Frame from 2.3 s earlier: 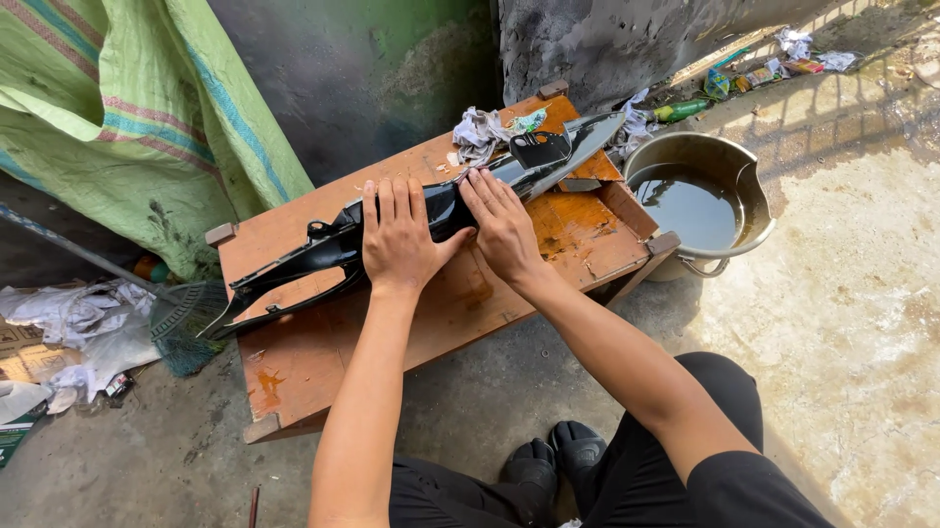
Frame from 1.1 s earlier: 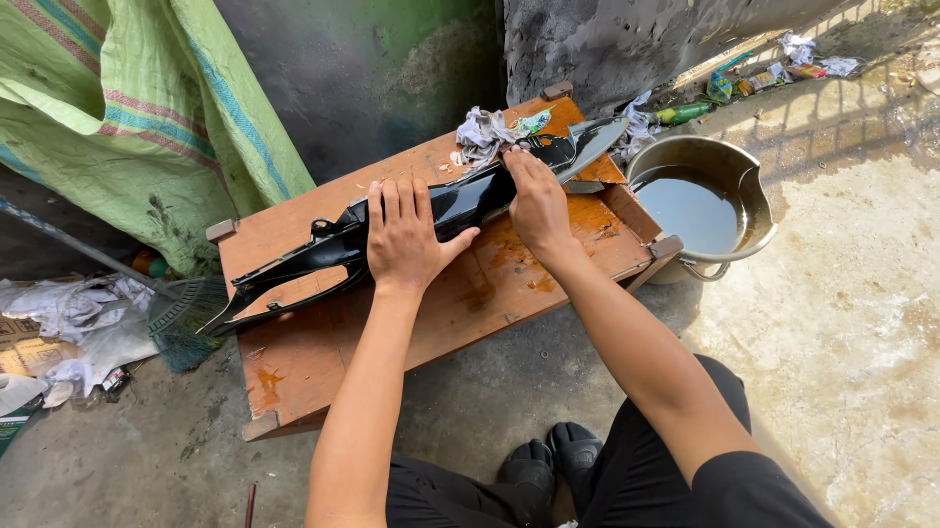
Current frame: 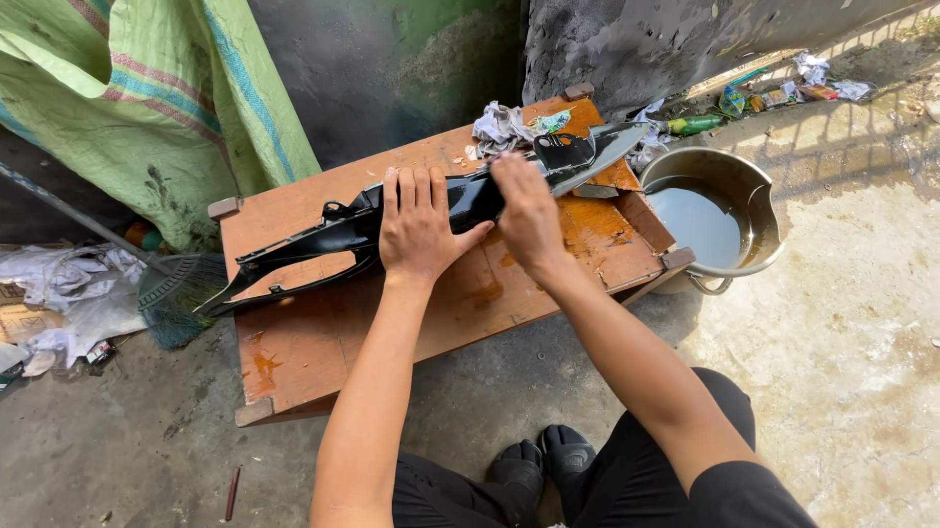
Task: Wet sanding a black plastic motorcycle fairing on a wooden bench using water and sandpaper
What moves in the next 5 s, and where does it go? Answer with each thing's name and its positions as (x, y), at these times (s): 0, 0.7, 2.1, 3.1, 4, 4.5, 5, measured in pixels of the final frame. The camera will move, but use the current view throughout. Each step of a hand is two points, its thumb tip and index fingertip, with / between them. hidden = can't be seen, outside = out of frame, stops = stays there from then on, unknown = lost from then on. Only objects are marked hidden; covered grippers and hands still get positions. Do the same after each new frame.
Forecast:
black plastic motorcycle fairing: (433, 207) (433, 215) (424, 203) (418, 208) stops
left hand: (496, 221)/(432, 170) (495, 221)/(432, 170) (467, 177)/(427, 163) (465, 178)/(414, 170) (462, 180)/(414, 173) (460, 178)/(413, 174) (455, 173)/(410, 169)
right hand: (515, 191)/(491, 160) (524, 179)/(497, 152) (533, 162)/(516, 138) (531, 175)/(507, 144) (517, 181)/(491, 152) (502, 190)/(468, 162) (504, 181)/(484, 156)

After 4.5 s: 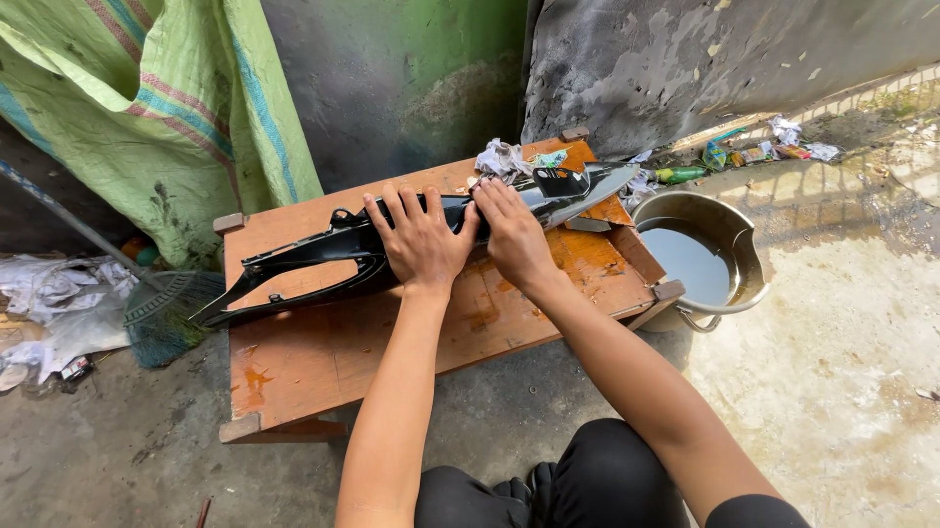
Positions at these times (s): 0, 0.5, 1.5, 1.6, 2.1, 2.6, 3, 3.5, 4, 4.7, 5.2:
black plastic motorcycle fairing: (423, 232) (426, 232) (434, 214) (430, 213) stops
left hand: (470, 199)/(427, 193) (466, 194)/(424, 189) (467, 170)/(422, 173) (467, 171)/(423, 174) (466, 188)/(427, 172) (464, 181)/(413, 166) (462, 179)/(413, 172) (461, 176)/(414, 175) stops
right hand: (508, 214)/(478, 185) (510, 206)/(493, 181) (527, 186)/(514, 156) (523, 185)/(511, 157) (502, 184)/(484, 164) (529, 187)/(509, 163) (510, 191)/(489, 167) (522, 194)/(500, 169) (524, 191)/(505, 163) (510, 195)/(497, 166) (504, 195)/(486, 169)

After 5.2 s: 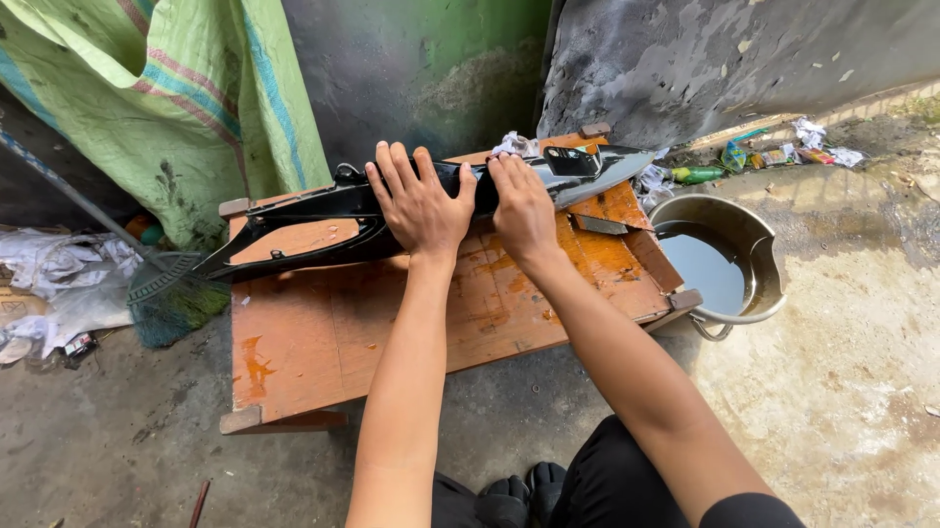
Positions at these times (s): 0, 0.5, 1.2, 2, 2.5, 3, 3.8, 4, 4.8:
right hand: (513, 186)/(495, 158) (524, 186)/(506, 161) (510, 186)/(493, 162) (538, 181)/(529, 154) (527, 183)/(513, 158) (529, 180)/(518, 155) (547, 181)/(539, 158) (523, 182)/(510, 159) (538, 182)/(528, 155)

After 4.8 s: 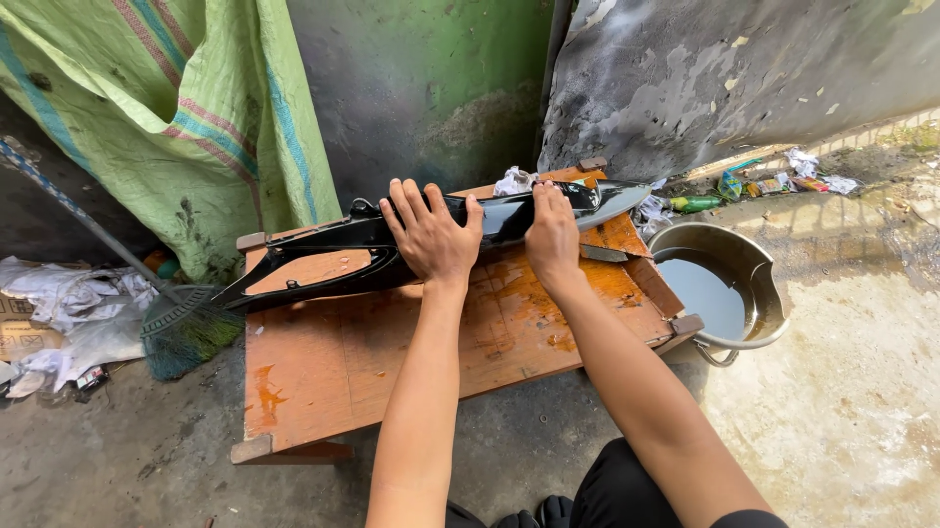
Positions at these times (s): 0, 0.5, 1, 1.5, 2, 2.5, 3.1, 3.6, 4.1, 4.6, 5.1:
right hand: (543, 209)/(533, 183) (541, 210)/(526, 184) (527, 210)/(513, 186) (526, 213)/(507, 189) (524, 218)/(508, 190) (525, 215)/(506, 191) (543, 213)/(530, 186) (541, 211)/(532, 185) (540, 209)/(528, 183) (536, 210)/(524, 188) (530, 216)/(512, 189)

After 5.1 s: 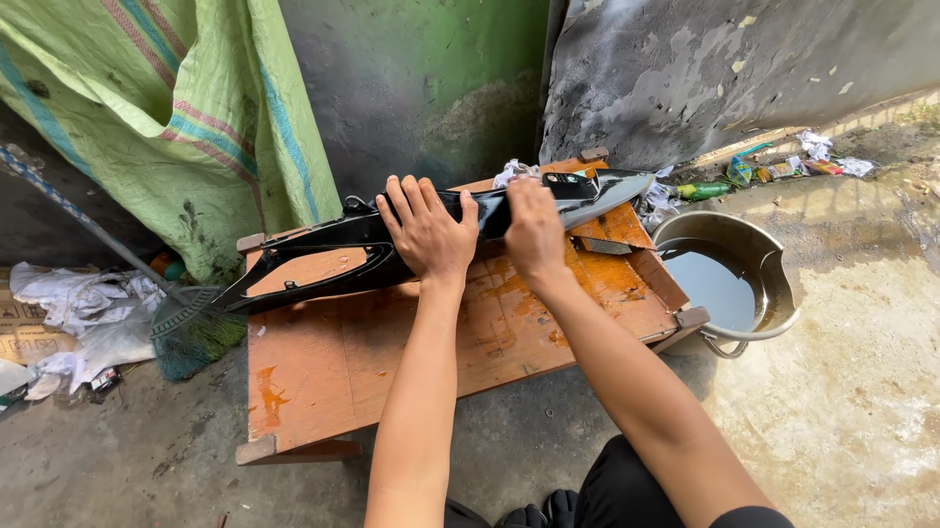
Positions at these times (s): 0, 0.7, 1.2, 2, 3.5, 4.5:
right hand: (527, 208)/(508, 181) (524, 204)/(511, 180) (539, 206)/(525, 181) (508, 207)/(486, 187) (508, 206)/(502, 182) (519, 210)/(508, 187)

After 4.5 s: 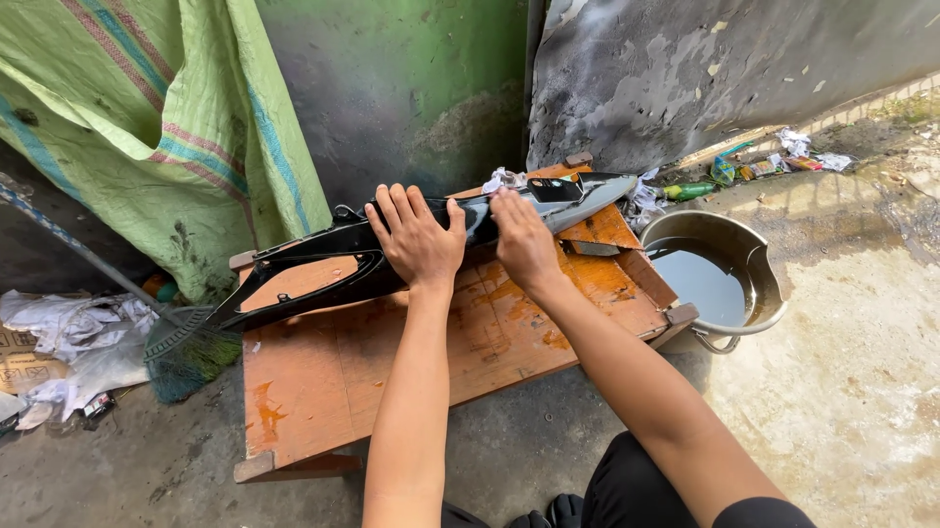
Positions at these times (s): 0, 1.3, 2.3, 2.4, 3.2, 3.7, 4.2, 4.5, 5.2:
small piece of sandpaper: hidden (503, 205) (495, 204) (495, 203) (541, 192) hidden hidden hidden (534, 192)
right hand: (505, 216)/(494, 194) (502, 225)/(496, 202) (513, 218)/(509, 195) (494, 225)/(491, 200) (537, 222)/(527, 193) (537, 223)/(523, 192) (534, 223)/(521, 192) (513, 234)/(497, 198) (537, 224)/(521, 193)

